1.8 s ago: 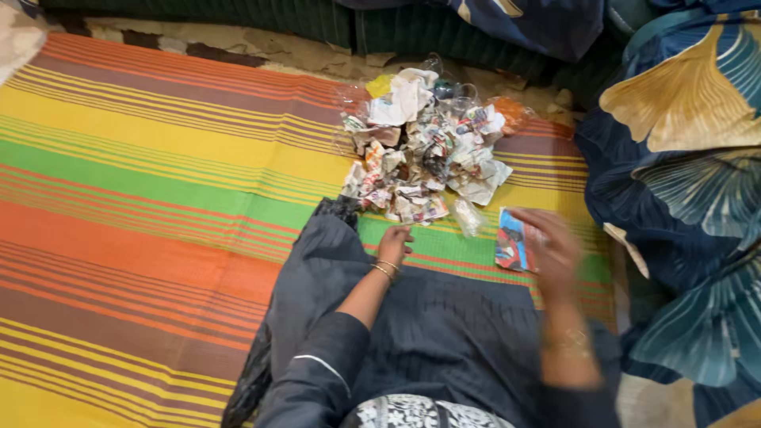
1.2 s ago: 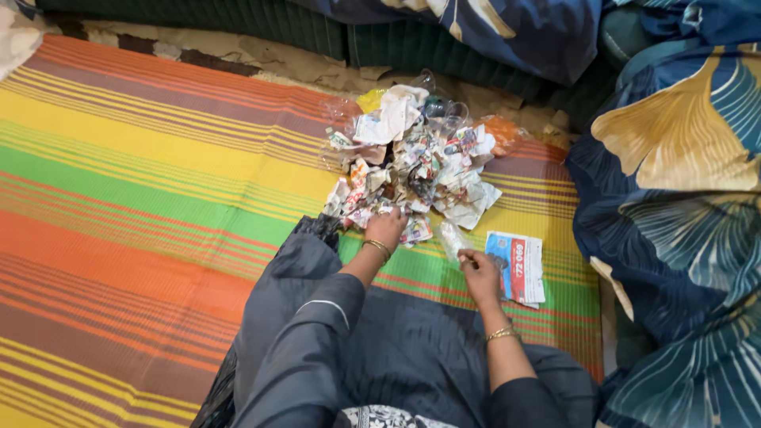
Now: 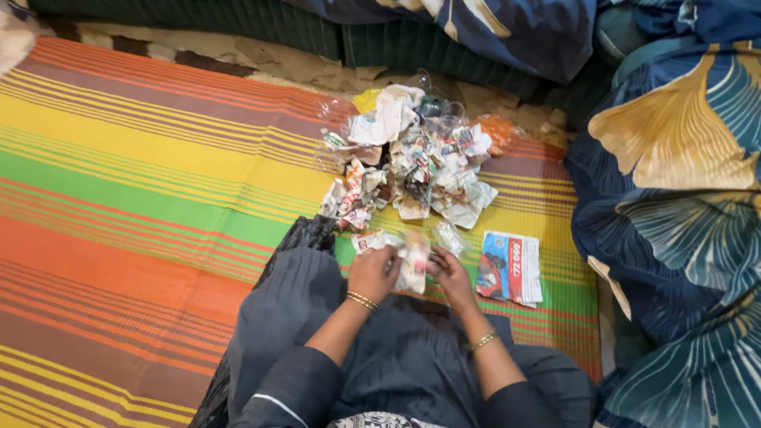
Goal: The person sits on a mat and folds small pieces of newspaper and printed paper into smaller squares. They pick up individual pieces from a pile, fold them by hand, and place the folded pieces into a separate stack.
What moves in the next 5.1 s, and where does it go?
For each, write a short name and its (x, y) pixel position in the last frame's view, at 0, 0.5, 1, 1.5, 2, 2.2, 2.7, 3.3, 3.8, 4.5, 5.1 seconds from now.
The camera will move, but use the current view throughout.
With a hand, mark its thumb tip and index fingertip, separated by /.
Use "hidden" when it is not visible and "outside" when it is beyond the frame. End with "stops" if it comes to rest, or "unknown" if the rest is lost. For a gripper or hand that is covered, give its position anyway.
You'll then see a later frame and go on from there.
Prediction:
colorful advert paper with green corner: (413, 262) (420, 249) (393, 242) (413, 250) (418, 250) (426, 250) (427, 249) (424, 258) (425, 269) (430, 257) (422, 276)
left hand: (400, 260)/(393, 258) (385, 245)/(378, 244) (363, 234)/(361, 234) (383, 236)/(380, 233) (389, 238)/(384, 237) (396, 241)/(391, 240) (418, 261)/(418, 256) (407, 252)/(409, 253) (408, 256)/(403, 264) (413, 256)/(411, 259) (413, 255)/(409, 258)
right hand: (431, 266)/(433, 248) (435, 264)/(434, 262) (426, 276)/(428, 273) (471, 247)/(455, 245) (436, 255)/(432, 260) (445, 249)/(440, 252) (446, 248)/(440, 250) (446, 255)/(443, 249) (462, 247)/(465, 244) (455, 244)/(452, 239) (440, 253)/(442, 245)

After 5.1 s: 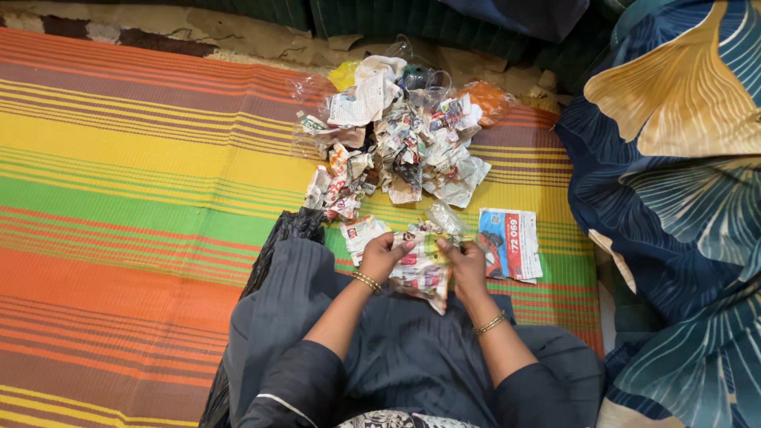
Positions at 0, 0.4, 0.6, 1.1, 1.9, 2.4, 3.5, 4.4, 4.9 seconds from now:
colorful advert paper with green corner: (422, 266) (422, 260) (419, 254) (435, 230) (437, 236) (434, 234) (428, 237) (450, 208) (513, 236)
left hand: (411, 244)/(407, 247) (401, 235)/(402, 240) (396, 232)/(397, 238) (393, 229)/(404, 232) (415, 248)/(412, 241) (409, 241)/(407, 239) (395, 230)/(394, 233) (389, 227)/(389, 225) (385, 224)/(384, 222)
right hand: (441, 242)/(442, 233) (459, 235)/(460, 241) (459, 236)/(457, 236) (449, 235)/(444, 234) (448, 237)/(447, 237) (449, 238)/(448, 240) (452, 236)/(449, 243) (480, 237)/(478, 236) (523, 249)/(524, 249)

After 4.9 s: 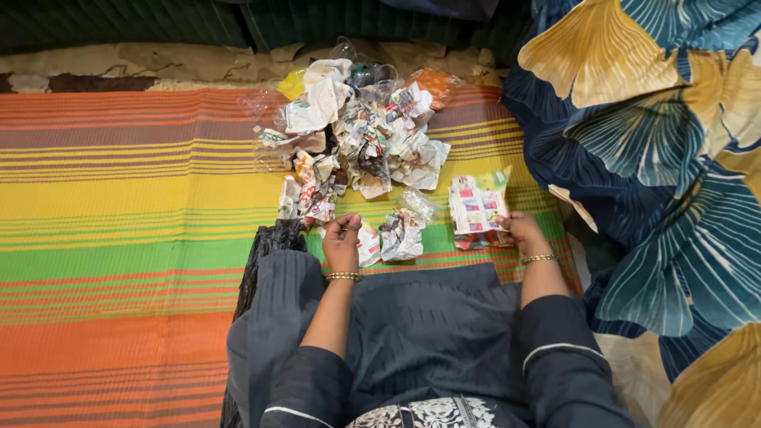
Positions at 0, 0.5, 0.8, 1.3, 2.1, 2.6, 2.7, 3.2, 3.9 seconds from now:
clear plastic cup: (419, 204) (419, 204) (419, 204) (419, 204) (416, 202) (476, 150) stops
left hand: (357, 218)/(356, 217) (358, 218)/(358, 217) (360, 218)/(358, 217) (369, 223)/(367, 221) (370, 224)/(369, 224) (372, 227)/(371, 227) (372, 228)/(371, 228) stops
right hand: (493, 216)/(494, 216) (490, 231)/(501, 229) (503, 228)/(509, 223) (459, 230)/(468, 210) (433, 228)/(430, 221) (481, 166)/(484, 154) (484, 160)/(486, 153) (488, 142)/(480, 149) (470, 166)/(475, 158)

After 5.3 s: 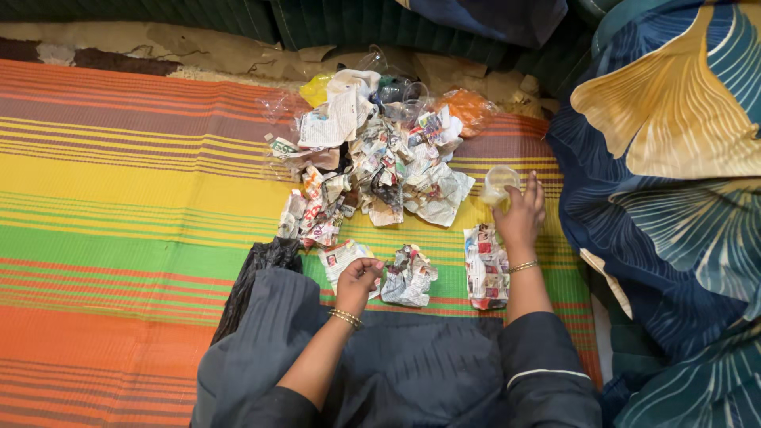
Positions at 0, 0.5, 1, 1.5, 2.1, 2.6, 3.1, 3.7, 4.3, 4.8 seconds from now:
newspaper piece with red header: (408, 277) (408, 277) (407, 278) (402, 272) (395, 262) (421, 266) (414, 278) (408, 280) (412, 273) (406, 287)
crumpled paper with purple stripe: hidden hidden hidden hidden hidden (317, 356) (348, 407) stops
small crumpled newspaper scrap: hidden hidden hidden hidden hidden (350, 260) (336, 253) stops
left hand: (380, 265)/(379, 266) (379, 262)/(380, 262) (386, 269)/(381, 262) (393, 275)/(386, 261) (360, 257)/(351, 258) (369, 257)/(338, 241) (398, 278)/(395, 258) (380, 265)/(385, 265) (367, 256)/(364, 256) (379, 261)/(381, 263)
right hand: (490, 208)/(506, 191) (483, 235)/(500, 213) (418, 287)/(420, 278) (427, 275)/(428, 267) (429, 267)/(434, 259) (446, 262)/(449, 257) (436, 265)/(442, 261) (441, 261)/(440, 262) (450, 256)/(450, 261) (436, 265)/(435, 263)

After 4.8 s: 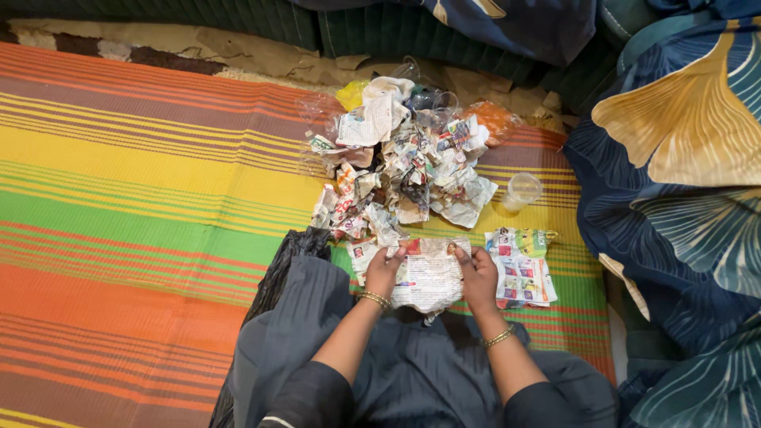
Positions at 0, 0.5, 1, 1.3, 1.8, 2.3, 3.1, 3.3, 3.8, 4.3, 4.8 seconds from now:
newspaper piece with red header: (428, 273) (425, 270) (422, 264) (421, 266) (420, 258) (416, 256) (415, 258) (414, 256) (414, 256) (417, 258) (433, 237)
left hand: (403, 249)/(403, 252) (389, 244)/(396, 247) (384, 239)/(389, 245) (386, 239)/(390, 243) (384, 239)/(386, 245) (380, 238)/(382, 238) (379, 236)/(381, 237) (378, 236)/(381, 240) (376, 235)/(378, 239) (378, 237)/(379, 240) (407, 251)/(408, 248)
right hand: (459, 252)/(458, 251) (461, 248)/(458, 253) (469, 247)/(456, 247) (452, 255)/(434, 253) (443, 255)/(441, 253) (453, 249)/(449, 250) (449, 251)/(444, 258) (449, 250)/(445, 260) (455, 250)/(439, 255) (446, 252)/(440, 254) (463, 244)/(456, 249)

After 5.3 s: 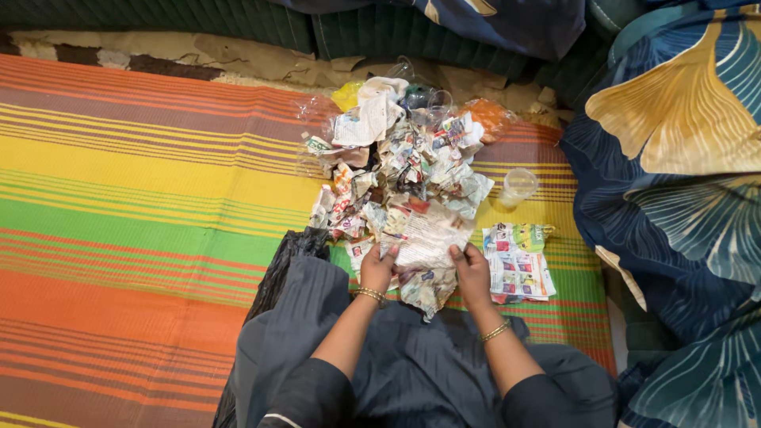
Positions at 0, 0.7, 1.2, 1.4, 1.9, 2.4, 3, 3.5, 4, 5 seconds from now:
newspaper piece with red header: (426, 234) (424, 241) (465, 230) (524, 244) (517, 256) stops
left hand: (396, 246)/(397, 249) (393, 244)/(393, 250) (388, 244)/(390, 244) (387, 243)/(390, 244) (387, 244)/(391, 246) (389, 243)/(393, 246) (394, 243)/(396, 246) (403, 248)/(405, 251) (405, 250)/(407, 254) (414, 254)/(415, 256)
right hand: (451, 248)/(455, 255) (441, 255)/(436, 252) (477, 250)/(479, 247) (519, 259)/(519, 262) (516, 267)/(520, 264) (531, 276)/(550, 296) (504, 242)/(517, 227) (494, 246)/(510, 229) (492, 244)/(506, 226) (486, 242)/(509, 225)

